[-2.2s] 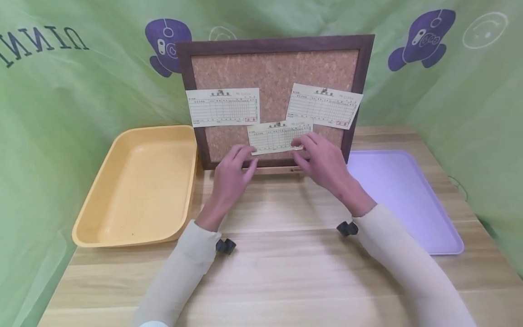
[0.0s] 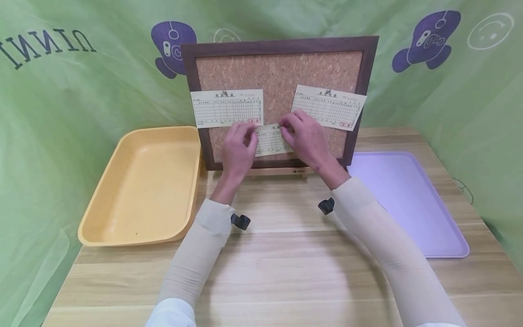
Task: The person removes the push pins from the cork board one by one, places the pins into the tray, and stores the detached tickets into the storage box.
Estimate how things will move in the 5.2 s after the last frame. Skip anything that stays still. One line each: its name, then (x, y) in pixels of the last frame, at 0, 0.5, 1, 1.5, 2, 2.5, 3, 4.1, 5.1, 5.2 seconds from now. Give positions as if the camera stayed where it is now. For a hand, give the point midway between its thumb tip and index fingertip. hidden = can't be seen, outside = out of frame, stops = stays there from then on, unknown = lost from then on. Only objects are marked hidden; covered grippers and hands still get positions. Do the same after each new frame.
pale yellow paper ticket: (275, 140) (274, 141) (274, 141) (272, 144) (273, 146) (273, 155) (259, 161) (208, 161) (178, 159) (174, 160)
small metal push pin: (280, 125) (280, 126) (278, 127) (277, 132) (285, 138) (303, 152) (340, 161) (375, 177) (369, 180) (368, 181)
left hand: (254, 129) (253, 130) (253, 130) (255, 134) (255, 139) (245, 149) (224, 156) (169, 163) (141, 169) (137, 170)
right hand: (282, 125) (282, 125) (280, 127) (281, 132) (289, 141) (308, 153) (343, 160) (379, 179) (373, 182) (371, 183)

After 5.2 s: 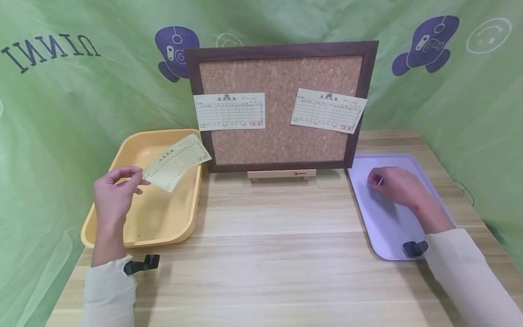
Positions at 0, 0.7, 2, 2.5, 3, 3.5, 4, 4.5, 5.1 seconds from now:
pale yellow paper ticket: (177, 163) (169, 168) (177, 185) (179, 184) (193, 182) stops
small metal push pin: (369, 183) (369, 188) (370, 193) (371, 194) stops
left hand: (140, 173) (133, 177) (151, 191) (158, 186) (158, 180) (170, 168) (184, 153) (195, 139) (200, 118)
right hand: (372, 185) (374, 192) (374, 199) (374, 196) (370, 190) (355, 177) (331, 162) (308, 150) (281, 134)

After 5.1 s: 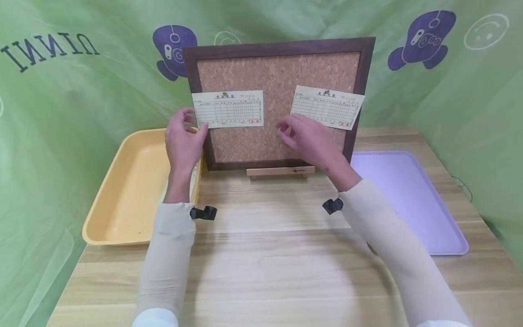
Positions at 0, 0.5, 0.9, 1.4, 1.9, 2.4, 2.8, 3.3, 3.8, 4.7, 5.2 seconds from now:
right hand: (279, 131) (257, 121) (245, 106) (234, 98) (229, 91) (225, 92) (225, 91) (224, 91) (225, 91) (227, 95) (229, 98)

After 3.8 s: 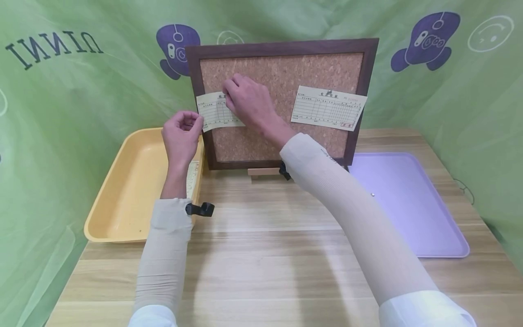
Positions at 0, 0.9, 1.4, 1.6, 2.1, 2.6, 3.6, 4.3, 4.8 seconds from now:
pale yellow paper ticket: (226, 112) (225, 111) (225, 112) (225, 112) (225, 116) (225, 121) (207, 139) (190, 146) (178, 156)
small metal push pin: (225, 94) (224, 94) (226, 95) (227, 97) (240, 99) (256, 110) (314, 142) (366, 154) (383, 171)
left hand: (199, 116) (200, 116) (199, 118) (198, 119) (195, 122) (192, 127) (172, 147) (155, 155) (145, 164)
right hand: (227, 91) (230, 94) (231, 98) (232, 99) (243, 102) (260, 113) (318, 144) (371, 155) (386, 172)

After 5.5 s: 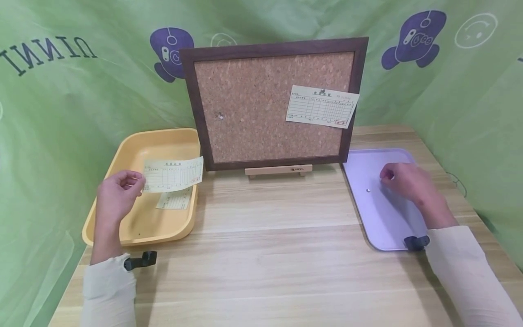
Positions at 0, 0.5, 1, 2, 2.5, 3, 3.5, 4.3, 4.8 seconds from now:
pale yellow paper ticket: (173, 174) (170, 180) (168, 188) (169, 194) stops
left hand: (139, 179) (139, 184) (143, 189) (146, 195) (148, 187) (175, 173) (216, 161) (262, 138) (279, 124)
right hand: (386, 180) (384, 184) (382, 188) (382, 190) (383, 184) (378, 166) (366, 144) (343, 118) (335, 105)

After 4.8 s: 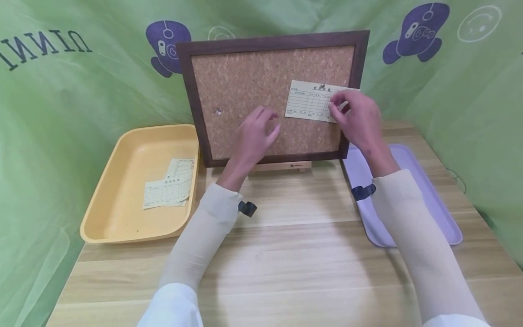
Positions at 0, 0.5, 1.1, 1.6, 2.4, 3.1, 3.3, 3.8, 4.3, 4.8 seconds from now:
left hand: (278, 120) (289, 100) (297, 88) (299, 85) (297, 87) (298, 91) (297, 91) (297, 93) (297, 95) (296, 97)
right hand: (334, 101) (330, 89) (328, 84) (325, 82) (325, 83) (326, 85) (326, 84) (325, 87) (326, 89) (326, 94)

